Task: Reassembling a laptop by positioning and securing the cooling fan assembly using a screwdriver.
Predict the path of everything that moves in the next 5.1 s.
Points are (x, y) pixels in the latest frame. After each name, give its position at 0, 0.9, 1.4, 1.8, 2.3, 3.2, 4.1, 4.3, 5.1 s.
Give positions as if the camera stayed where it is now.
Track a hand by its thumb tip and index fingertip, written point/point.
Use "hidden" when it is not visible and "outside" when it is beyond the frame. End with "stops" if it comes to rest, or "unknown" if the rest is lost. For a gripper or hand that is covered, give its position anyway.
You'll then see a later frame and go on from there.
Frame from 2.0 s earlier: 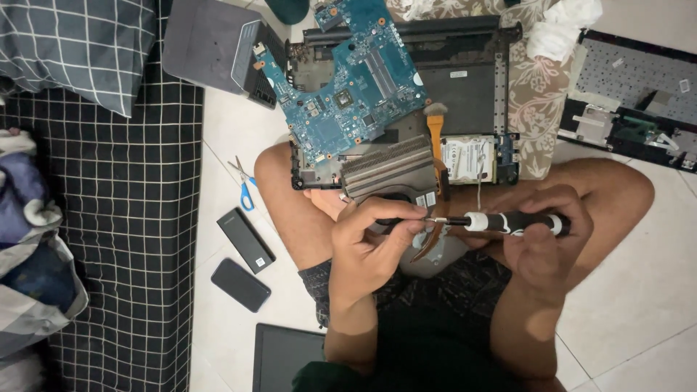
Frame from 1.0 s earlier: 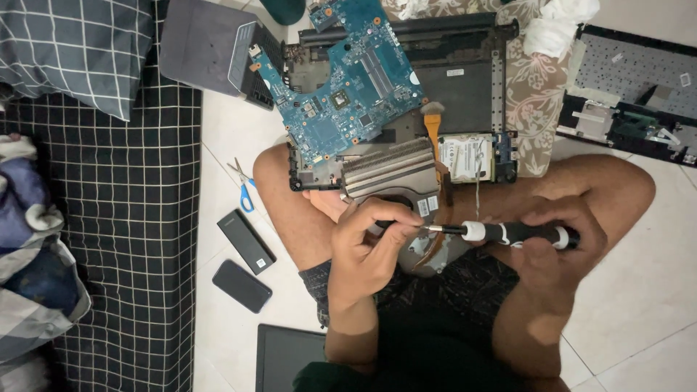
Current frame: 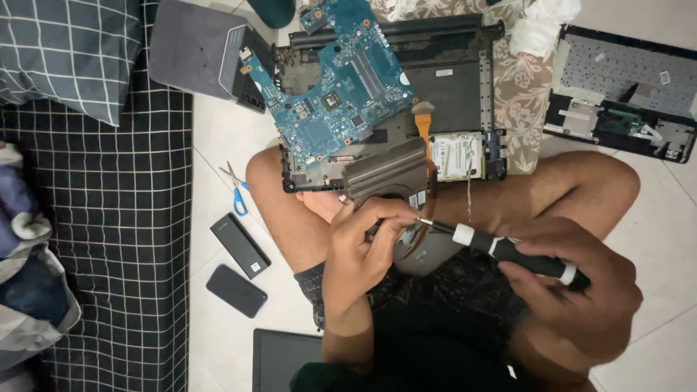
laptop cooling fan and heatsink assembly: (394, 194) (396, 185) (395, 160) (398, 160) (401, 163) (384, 163) (376, 165) (381, 170) (390, 191)
black and white screwdriver: (505, 252) (510, 235) (506, 144) (505, 150) (496, 170) hidden hidden (508, 130) (453, 228)
left hand: (400, 211)/(417, 212) (406, 208)/(410, 204) (402, 158)/(407, 159) (409, 161)/(411, 158) (412, 163)/(415, 158) (390, 161)/(396, 161) (384, 164)/(388, 162) (382, 172)/(388, 173) (391, 202)/(395, 200)
right hand: (500, 263)/(522, 247) (538, 246)/(535, 225) (516, 146)/(524, 144) (505, 144)/(507, 135) (508, 174)/(503, 158) (484, 130)/(460, 92) (497, 136)/(474, 97) (495, 147)/(502, 113) (445, 230)/(440, 217)

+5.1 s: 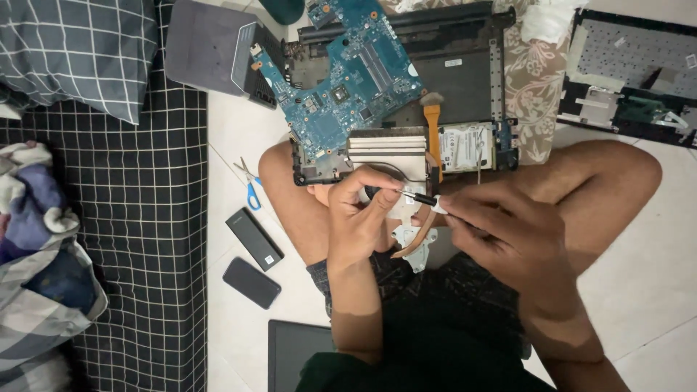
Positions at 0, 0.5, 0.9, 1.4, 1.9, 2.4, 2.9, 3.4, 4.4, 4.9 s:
laptop cooling fan and heatsink assembly: (394, 175) (393, 179) (394, 185) (403, 186) (400, 187) (404, 185) (376, 171) (415, 179) (416, 173) (411, 174)
black and white screwdriver: (457, 211) (474, 215) (475, 227) (467, 228) (458, 230) (448, 233) (458, 231) (439, 233) (449, 232) (457, 222)
left hand: (396, 186)/(399, 185) (397, 193)/(401, 192) (402, 195)/(410, 196) (407, 202)/(419, 202) (404, 207)/(413, 210) (422, 208)/(424, 205) (377, 186)/(298, 143) (398, 198)/(396, 150) (404, 196)/(411, 155) (400, 190)/(411, 154)
right hand: (450, 213)/(444, 200) (460, 223)/(452, 216) (458, 229)/(451, 204) (447, 242)/(419, 207) (441, 244)/(414, 216) (437, 236)/(416, 203) (450, 240)/(432, 198) (424, 231)/(399, 188) (430, 236)/(411, 192) (448, 223)/(450, 201)

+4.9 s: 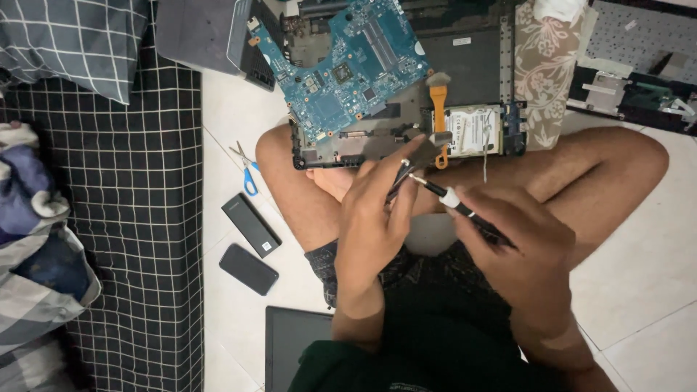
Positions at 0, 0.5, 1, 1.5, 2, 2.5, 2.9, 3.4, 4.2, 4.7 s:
left hand: (407, 178)/(420, 139) (404, 165)/(407, 132) (398, 171)/(420, 140) (400, 173)/(420, 140) (401, 174)/(415, 140) (396, 170)/(413, 137) stops
right hand: (456, 212)/(460, 190) (453, 209)/(462, 196) (457, 218)/(468, 200) (459, 215)/(458, 208) (452, 215)/(458, 204) (448, 212)/(456, 200) (449, 206)/(455, 196) (438, 212)/(449, 194) (441, 214)/(456, 203) (442, 212)/(454, 202)

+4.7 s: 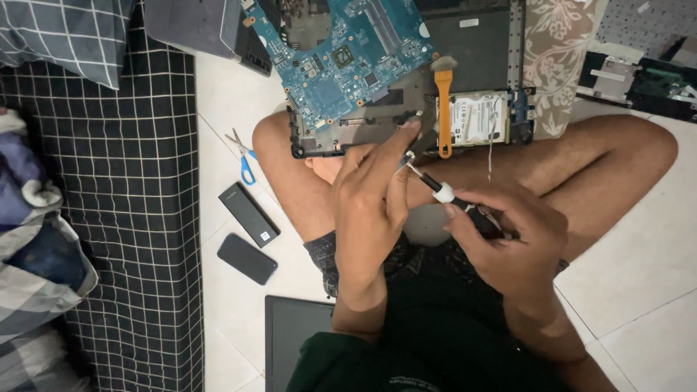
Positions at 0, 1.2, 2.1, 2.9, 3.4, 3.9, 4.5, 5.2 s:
laptop cooling fan and heatsink assembly: (417, 148) (421, 152) (407, 143) (390, 175) (393, 181) (396, 185) (405, 198) (403, 200)
black and white screwdriver: (458, 204) (461, 211) (444, 167) hidden hidden hidden hidden (438, 219)
left hand: (402, 160)/(413, 127) (398, 166)/(414, 135) (406, 153)/(408, 143) (397, 154)/(393, 177) (409, 159)/(408, 180) (403, 173)/(401, 183) (422, 191)/(406, 225) (397, 217)/(391, 235)
right hand: (447, 204)/(460, 193) (445, 213)/(456, 194) (451, 193)/(445, 157) (423, 151)/(469, 178) (436, 161)/(470, 197) (471, 207)/(406, 166) (551, 183)/(508, 230) (477, 251)/(466, 236)

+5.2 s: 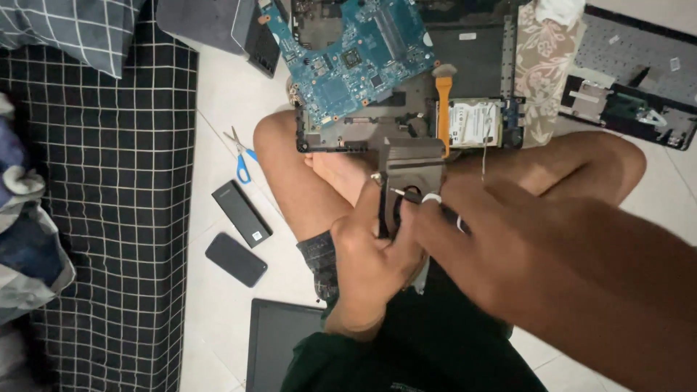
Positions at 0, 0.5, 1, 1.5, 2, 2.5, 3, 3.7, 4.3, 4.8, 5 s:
laptop cooling fan and heatsink assembly: (412, 185) (424, 189) (418, 188) (427, 189) (438, 172) (449, 172) (432, 171) (433, 177) (351, 134) (313, 131) (322, 130)
black and white screwdriver: (441, 207) (438, 195) (442, 193) (445, 191) (479, 178) (515, 163) (556, 147) (498, 179) (506, 129) (523, 109) (520, 108)
left hand: (406, 201)/(398, 219) (420, 195)/(405, 217) (424, 189)/(410, 207) (432, 192)/(418, 207) (445, 182)/(430, 194) (450, 178)/(436, 198) (412, 167)/(423, 148) (390, 165)/(416, 158) (354, 116)/(361, 108) (319, 124)/(315, 99) (326, 127)/(312, 93)
right hand: (477, 236)/(467, 223) (517, 195)/(518, 224) (525, 179)/(522, 227) (511, 190)/(519, 216) (534, 188)/(509, 214) (536, 194)/(525, 220) (506, 163)/(517, 149) (459, 176)/(463, 199) (497, 149)/(513, 124) (522, 108)/(532, 103) (519, 106)/(528, 104)

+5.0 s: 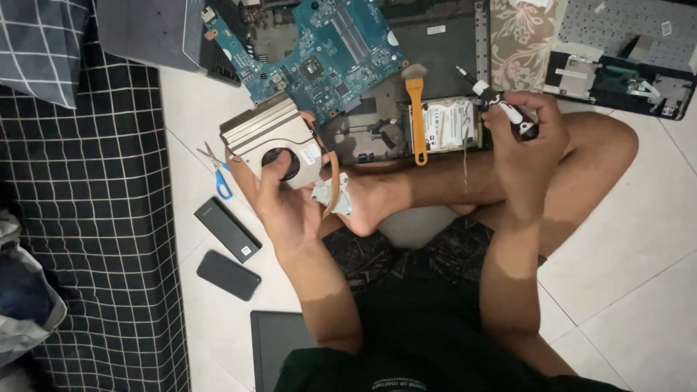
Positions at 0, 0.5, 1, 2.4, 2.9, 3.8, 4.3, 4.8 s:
laptop cooling fan and heatsink assembly: (283, 156) (307, 157) (369, 177) (358, 186) (358, 189) (369, 188) (384, 196) (387, 194)
black and white screwdriver: (498, 105) (508, 113) (457, 193) (454, 207) (455, 208) (464, 218) (447, 234) (440, 241)
left hand: (286, 153)/(267, 116) (302, 156)/(258, 134) (376, 192)/(375, 181) (363, 197)/(370, 198) (364, 199)/(371, 199) (369, 203)/(383, 199) (384, 213)/(392, 212) (388, 217)/(394, 215)
right hand: (497, 103)/(506, 100) (511, 113)/(521, 112) (481, 201)/(482, 183) (465, 215)/(475, 200) (465, 216)/(476, 201) (459, 222)/(472, 206) (442, 248)/(417, 208) (435, 246)/(404, 209)

